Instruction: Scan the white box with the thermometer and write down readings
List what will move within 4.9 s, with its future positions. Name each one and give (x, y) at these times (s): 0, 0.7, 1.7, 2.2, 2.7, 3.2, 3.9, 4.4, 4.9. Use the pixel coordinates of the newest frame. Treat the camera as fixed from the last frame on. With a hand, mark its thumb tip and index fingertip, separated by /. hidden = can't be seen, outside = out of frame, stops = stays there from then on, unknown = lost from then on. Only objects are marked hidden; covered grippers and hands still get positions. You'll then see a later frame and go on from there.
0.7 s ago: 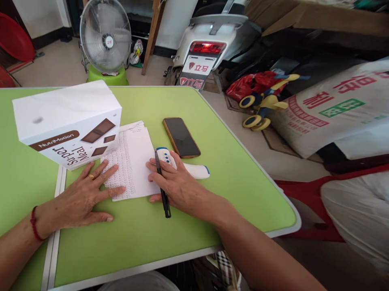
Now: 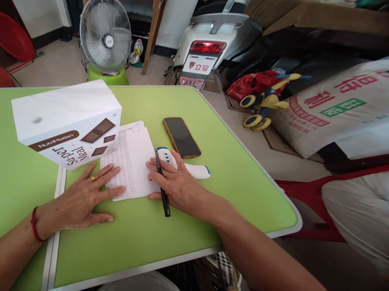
left hand: (114, 217)/(125, 190) (113, 217)/(129, 196) (113, 214)/(125, 191) (113, 214)/(123, 195) (114, 216)/(128, 188) (112, 213)/(129, 198) (113, 214)/(129, 192) (112, 214)/(128, 198) (112, 214)/(127, 200)

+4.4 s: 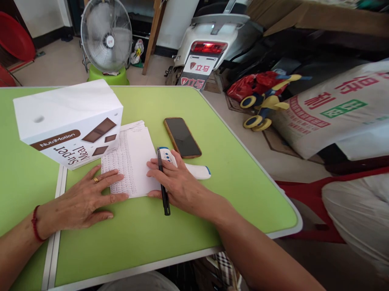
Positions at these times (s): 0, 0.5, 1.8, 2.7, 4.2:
black pen: (163, 183) (163, 183) (171, 122) stops
left hand: (112, 213)/(128, 198) (112, 213)/(127, 199) (151, 148)/(146, 144) stops
right hand: (148, 192)/(148, 178) (148, 192)/(148, 178) (154, 125)/(154, 123) (153, 125)/(153, 126) (154, 125)/(154, 126)

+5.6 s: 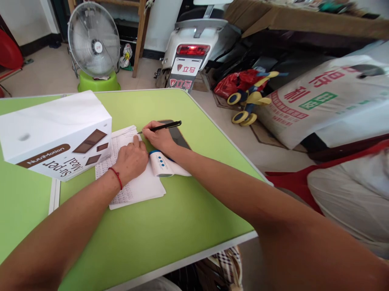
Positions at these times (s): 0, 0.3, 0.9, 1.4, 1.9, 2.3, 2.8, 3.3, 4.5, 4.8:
black pen: (160, 128) (160, 128) (160, 127) (160, 128) (160, 128) (160, 128) (160, 128) (160, 128) (165, 125) (183, 122)
right hand: (145, 131)/(145, 133) (145, 131)/(145, 133) (146, 131)/(146, 134) (145, 131)/(145, 133) (145, 131)/(145, 133) (145, 131)/(145, 133) (145, 131)/(144, 134) (145, 131)/(145, 133) (149, 128)/(148, 130) (155, 123)/(156, 122)

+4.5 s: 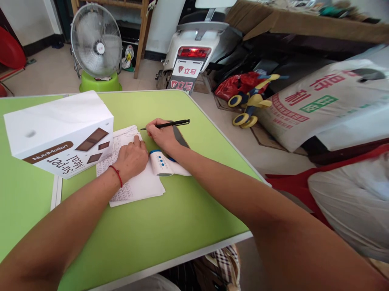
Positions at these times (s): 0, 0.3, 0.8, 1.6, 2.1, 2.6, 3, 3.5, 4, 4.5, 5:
black pen: (165, 125) (183, 123) (171, 198) (146, 224) (144, 239) (157, 235) (159, 214) (180, 203) (181, 209) stops
left hand: (147, 153)/(141, 148) (145, 156)/(141, 148) (131, 189)/(134, 176) (125, 196)/(123, 164) (124, 194)/(114, 156) (125, 197)/(137, 195) (109, 183)/(114, 200) (116, 187)/(121, 195) (125, 198)/(124, 196) stops
right hand: (150, 129)/(149, 130) (156, 124)/(157, 122) (145, 183)/(140, 178) (131, 224)/(123, 219) (129, 238)/(122, 240) (138, 230)/(131, 233) (144, 213)/(129, 197) (145, 201)/(144, 198) (143, 205)/(145, 207) stops

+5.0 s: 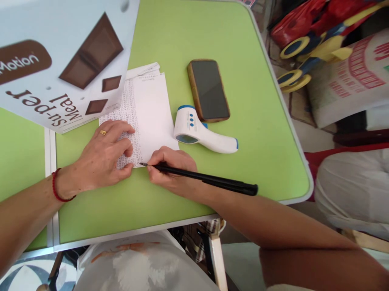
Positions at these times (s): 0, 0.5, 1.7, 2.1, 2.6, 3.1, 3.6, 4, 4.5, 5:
white NutriMotion box: (64, 57) (64, 57) (64, 57) (64, 57) (64, 57) (64, 57) (64, 57) (64, 57) (34, 58) (54, 86)
black pen: (196, 176) (196, 176) (201, 175) (199, 177) (199, 175) (201, 175) (191, 197) (160, 169) (159, 146) (159, 146)
white and blue infrared thermometer: (202, 135) (202, 135) (202, 135) (202, 135) (202, 135) (202, 135) (202, 135) (202, 135) (191, 126) (175, 151)
left hand: (128, 161)/(128, 158) (129, 161)/(127, 158) (130, 161)/(128, 158) (130, 160)/(127, 157) (130, 161)/(128, 157) (130, 161)/(128, 157) (130, 160)/(127, 157) (122, 159)/(125, 156) (66, 118)/(47, 96) (66, 133)/(49, 115)
right hand: (150, 169)/(151, 171) (150, 170)/(152, 172) (152, 168)/(155, 171) (152, 170)/(154, 172) (152, 167)/(154, 170) (154, 166)/(157, 170) (155, 156)/(147, 156) (155, 146)/(139, 135) (199, 138)/(195, 128) (160, 180)/(157, 156)

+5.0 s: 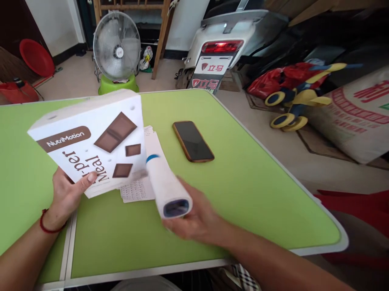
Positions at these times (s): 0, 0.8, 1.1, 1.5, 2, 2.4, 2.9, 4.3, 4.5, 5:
white NutriMotion box: (92, 144) (105, 159) (104, 160) (105, 160) (104, 159) (102, 157) (76, 135) (83, 134) stops
black pen: (156, 182) (156, 182) (156, 182) (156, 182) (156, 182) (156, 182) (156, 182) (160, 197) (163, 194) (175, 202)
white and blue infrared thermometer: (167, 186) (144, 207) (143, 208) (143, 207) (144, 207) (144, 206) (170, 162) (177, 163) stops
left hand: (97, 172)/(88, 161) (109, 186)/(103, 168) (109, 189)/(104, 170) (108, 190)/(105, 169) (106, 187)/(104, 169) (105, 184)/(100, 167) (95, 167)/(83, 155) unknown
right hand: (160, 210)/(156, 190) (143, 235)/(143, 221) (142, 234)/(144, 221) (142, 233)/(144, 220) (141, 235)/(140, 215) (144, 234)/(139, 210) (168, 173)/(168, 160) (154, 187)/(156, 178) (161, 183)/(152, 177) (158, 191)/(155, 191)

